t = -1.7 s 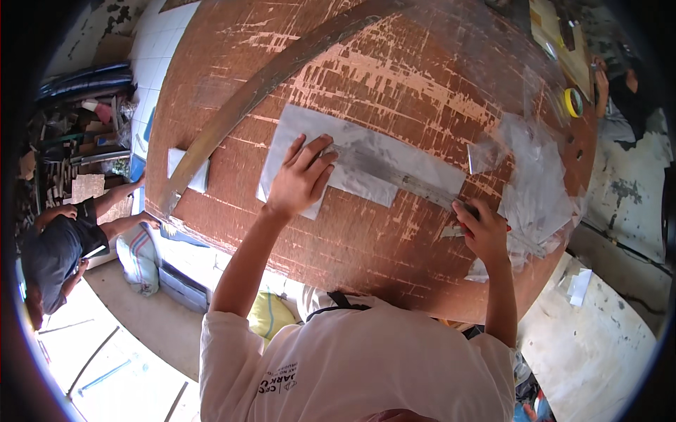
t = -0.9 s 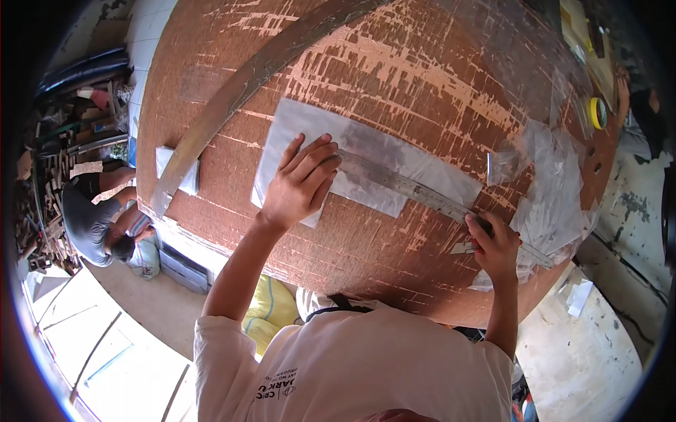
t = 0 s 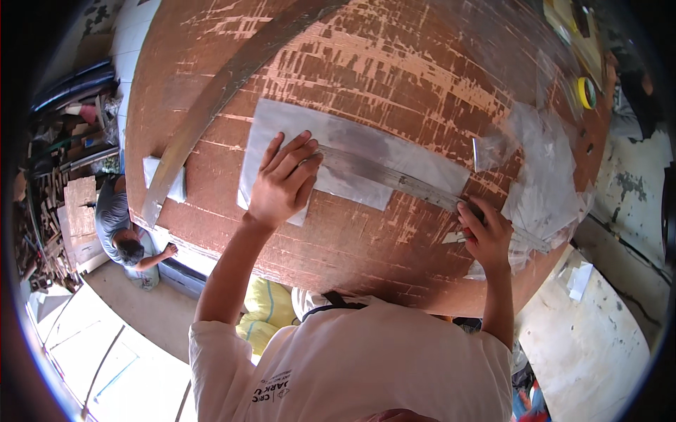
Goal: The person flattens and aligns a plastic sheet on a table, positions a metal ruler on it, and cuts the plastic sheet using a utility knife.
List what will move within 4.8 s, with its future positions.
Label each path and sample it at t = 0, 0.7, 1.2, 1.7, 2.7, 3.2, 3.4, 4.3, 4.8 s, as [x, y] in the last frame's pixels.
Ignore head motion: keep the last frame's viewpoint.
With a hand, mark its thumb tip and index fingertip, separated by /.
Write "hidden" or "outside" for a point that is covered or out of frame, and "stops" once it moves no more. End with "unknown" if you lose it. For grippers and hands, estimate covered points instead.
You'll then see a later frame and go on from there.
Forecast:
straight metal ruler: [423, 190] [423, 190] [421, 187] [422, 178] [410, 171] stops
red utility knife: [481, 216] [479, 216] [477, 212] [464, 211] [454, 189] [456, 191] [456, 191] [373, 150] [363, 159]
left hand: [310, 167]/[317, 159] [309, 168]/[315, 159] [309, 166]/[315, 158] [311, 164]/[320, 155] [324, 164]/[337, 149] [376, 202]/[375, 169] [375, 210]/[377, 172] [377, 229]/[382, 184] [381, 229]/[384, 182]
right hand: [466, 221]/[459, 205] [469, 220]/[461, 205] [467, 221]/[458, 202] [453, 208]/[457, 197] [438, 188]/[454, 184] [439, 192]/[453, 183] [441, 194]/[451, 183] [398, 178]/[369, 136] [396, 185]/[358, 150]

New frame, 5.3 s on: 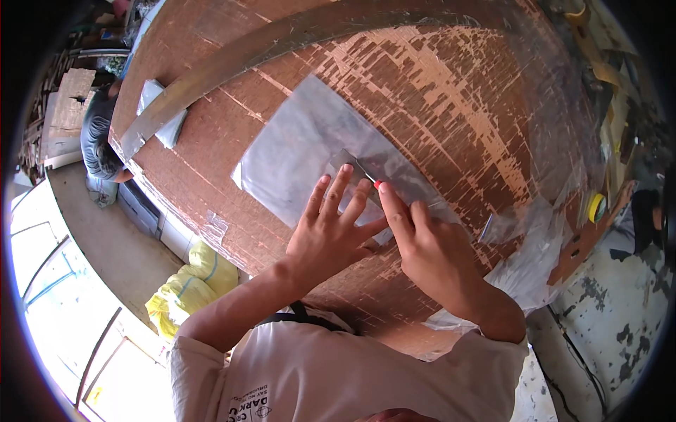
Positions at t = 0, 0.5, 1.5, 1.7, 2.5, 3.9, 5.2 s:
red utility knife: [383, 190] [404, 210] [433, 241] [438, 246] [387, 186] [406, 212] [435, 248]
right hand: [401, 229]/[387, 184] [420, 247]/[406, 204] [447, 271]/[436, 237] [451, 275]/[441, 242] [410, 228]/[390, 179] [424, 250]/[410, 207] [446, 278]/[437, 244]

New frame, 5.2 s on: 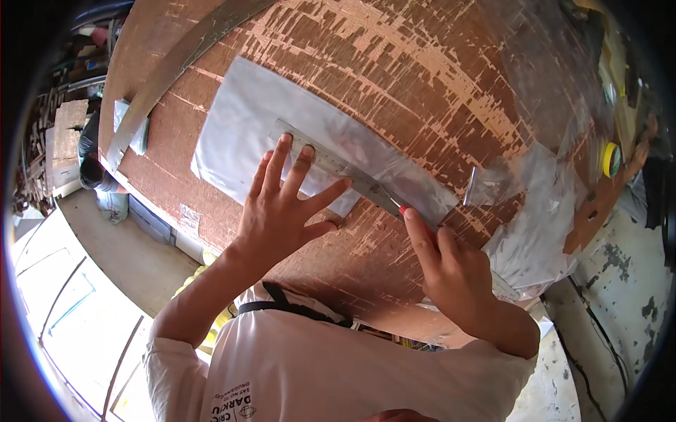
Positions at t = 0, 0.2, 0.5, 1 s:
red utility knife: [408, 215] [409, 213] [391, 182] [327, 150]
right hand: [428, 251]/[407, 210] [441, 254]/[415, 212] [429, 226]/[393, 173] [367, 197]/[326, 140]

